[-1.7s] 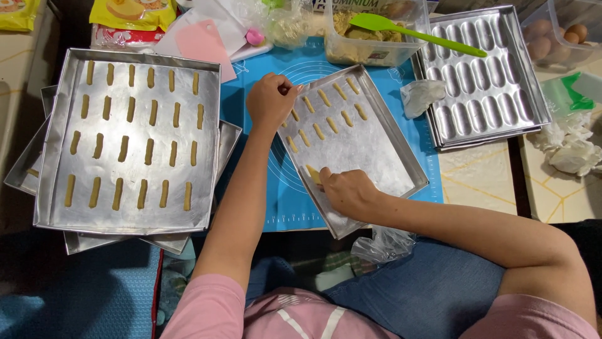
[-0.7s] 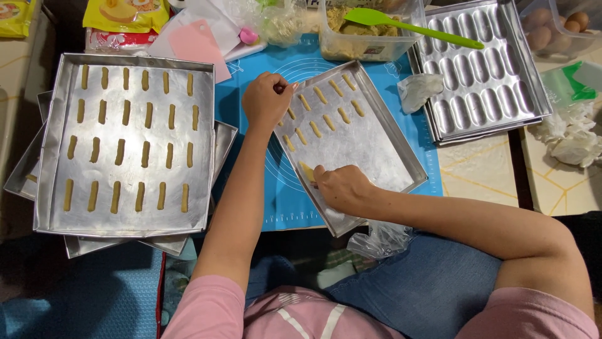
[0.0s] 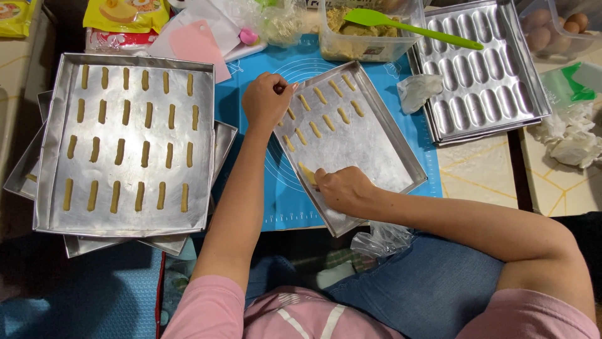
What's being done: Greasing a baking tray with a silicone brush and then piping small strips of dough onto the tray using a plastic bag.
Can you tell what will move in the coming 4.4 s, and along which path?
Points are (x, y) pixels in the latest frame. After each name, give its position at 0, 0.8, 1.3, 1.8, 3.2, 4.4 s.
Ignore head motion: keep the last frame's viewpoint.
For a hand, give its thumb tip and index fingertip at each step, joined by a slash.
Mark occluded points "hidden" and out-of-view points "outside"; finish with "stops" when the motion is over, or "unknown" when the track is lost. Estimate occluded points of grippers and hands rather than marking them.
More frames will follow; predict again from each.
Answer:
clear plastic piping bag of dough: (315, 180) (319, 184) (320, 187) (321, 189) (332, 179) (327, 174)
right hand: (322, 185)/(326, 186) (326, 188)/(331, 189) (331, 191)/(333, 193) (332, 191)/(335, 195) (340, 181)/(345, 185) (336, 178)/(338, 179)

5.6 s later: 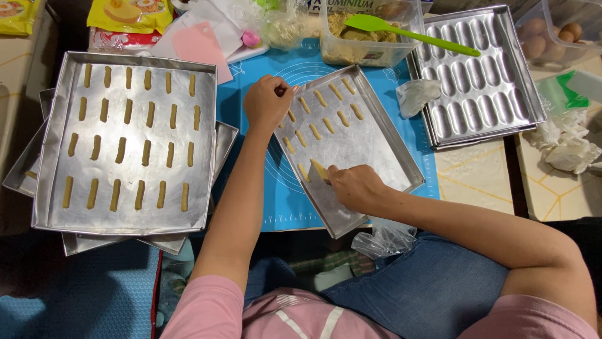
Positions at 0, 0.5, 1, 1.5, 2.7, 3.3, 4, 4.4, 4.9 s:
clear plastic piping bag of dough: (327, 176) (329, 177) (330, 179) (331, 180) (335, 187) (350, 178) (380, 178) (387, 181) (390, 175)
right hand: (338, 182)/(339, 182) (338, 183)/(338, 180) (339, 183)/(339, 179) (340, 185)/(340, 182) (346, 191)/(344, 187) (358, 183)/(352, 176) (375, 165)/(371, 162) (386, 166)/(370, 158) (396, 150)/(383, 156)

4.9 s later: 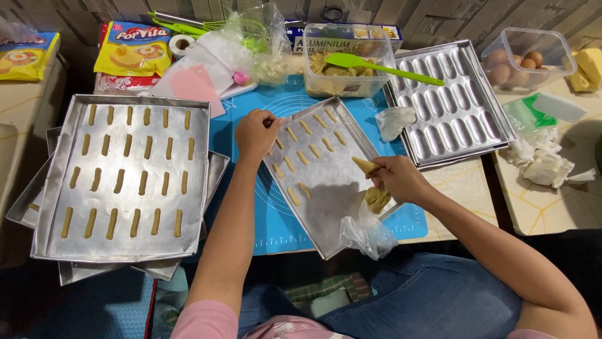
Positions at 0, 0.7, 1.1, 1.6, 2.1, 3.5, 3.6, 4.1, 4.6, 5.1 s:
clear plastic piping bag of dough: (375, 196) (354, 196) (339, 195) (341, 193) (337, 193) (329, 189) (329, 189) (330, 190) (331, 192) (333, 194)
left hand: (281, 120)/(276, 125) (280, 119)/(276, 125) (280, 120)/(276, 125) (261, 106)/(268, 111) (272, 113)/(275, 120) stops
right hand: (379, 172)/(368, 178) (352, 190)/(358, 190) (343, 194)/(345, 194) (348, 193)/(348, 193) (342, 195)/(343, 194) (336, 192)/(337, 189) (336, 192)/(336, 189) (336, 193)/(337, 192) (342, 196)/(342, 194) (345, 198)/(343, 195)

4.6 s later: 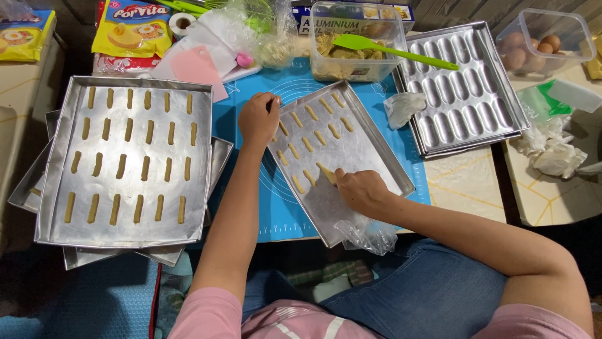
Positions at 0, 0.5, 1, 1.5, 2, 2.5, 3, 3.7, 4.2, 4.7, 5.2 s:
clear plastic piping bag of dough: (335, 180) (336, 182) (338, 184) (340, 187) (340, 189) (397, 187) (390, 174) (398, 182) (348, 178) (342, 174) (340, 174)
left hand: (276, 97)/(278, 105) (276, 98)/(277, 105) (275, 97)/(277, 104) (275, 97)/(277, 105) (276, 98)/(277, 105) (287, 106)/(287, 105) stops
right hand: (346, 184)/(346, 182) (348, 186)/(346, 183) (354, 189)/(350, 183) (357, 193)/(351, 183) (353, 193)/(352, 187) (407, 169)/(412, 178) (388, 156)/(391, 159) (397, 157)/(404, 162) (352, 177)/(353, 176) (346, 172)/(348, 173) (346, 175)/(346, 174)

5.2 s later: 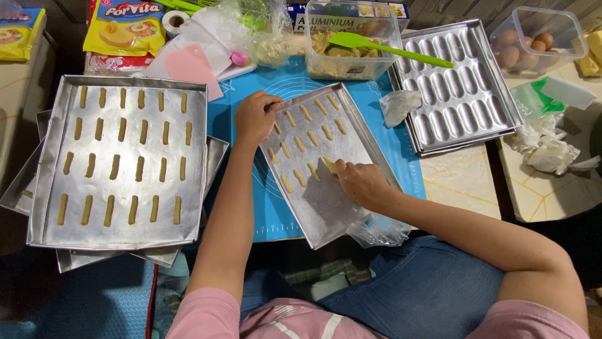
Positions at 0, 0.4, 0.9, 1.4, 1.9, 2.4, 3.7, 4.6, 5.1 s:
clear plastic piping bag of dough: (337, 172) (336, 172) (337, 173) (338, 175) (339, 177) (341, 180) (352, 167) (355, 166) (349, 166)
right hand: (343, 173)/(343, 173) (342, 174)/(342, 171) (343, 177)/(342, 173) (346, 179)/(346, 177) (347, 182)/(346, 177) (348, 185)/(347, 179) (363, 169)/(359, 169) (357, 164)/(358, 167) (358, 167)/(353, 163)

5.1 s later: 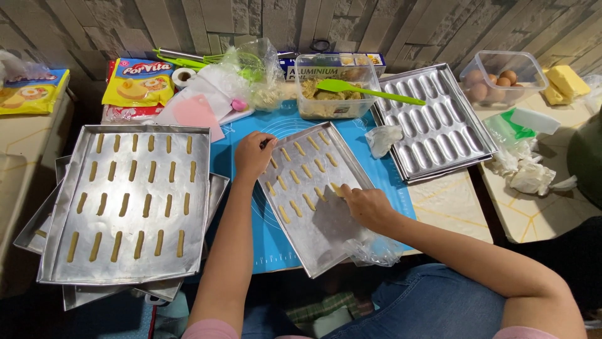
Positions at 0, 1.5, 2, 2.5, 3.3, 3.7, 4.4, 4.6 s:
clear plastic piping bag of dough: (342, 196) (342, 196) (342, 198) (343, 200) (346, 204) (355, 204) (402, 208) (408, 190)
right hand: (351, 196)/(347, 193) (352, 199)/(348, 198) (353, 201)/(350, 200) (355, 204)/(350, 202) (359, 208)/(353, 206) (366, 203)/(361, 203) (399, 193)/(390, 188) (410, 180)/(403, 179)

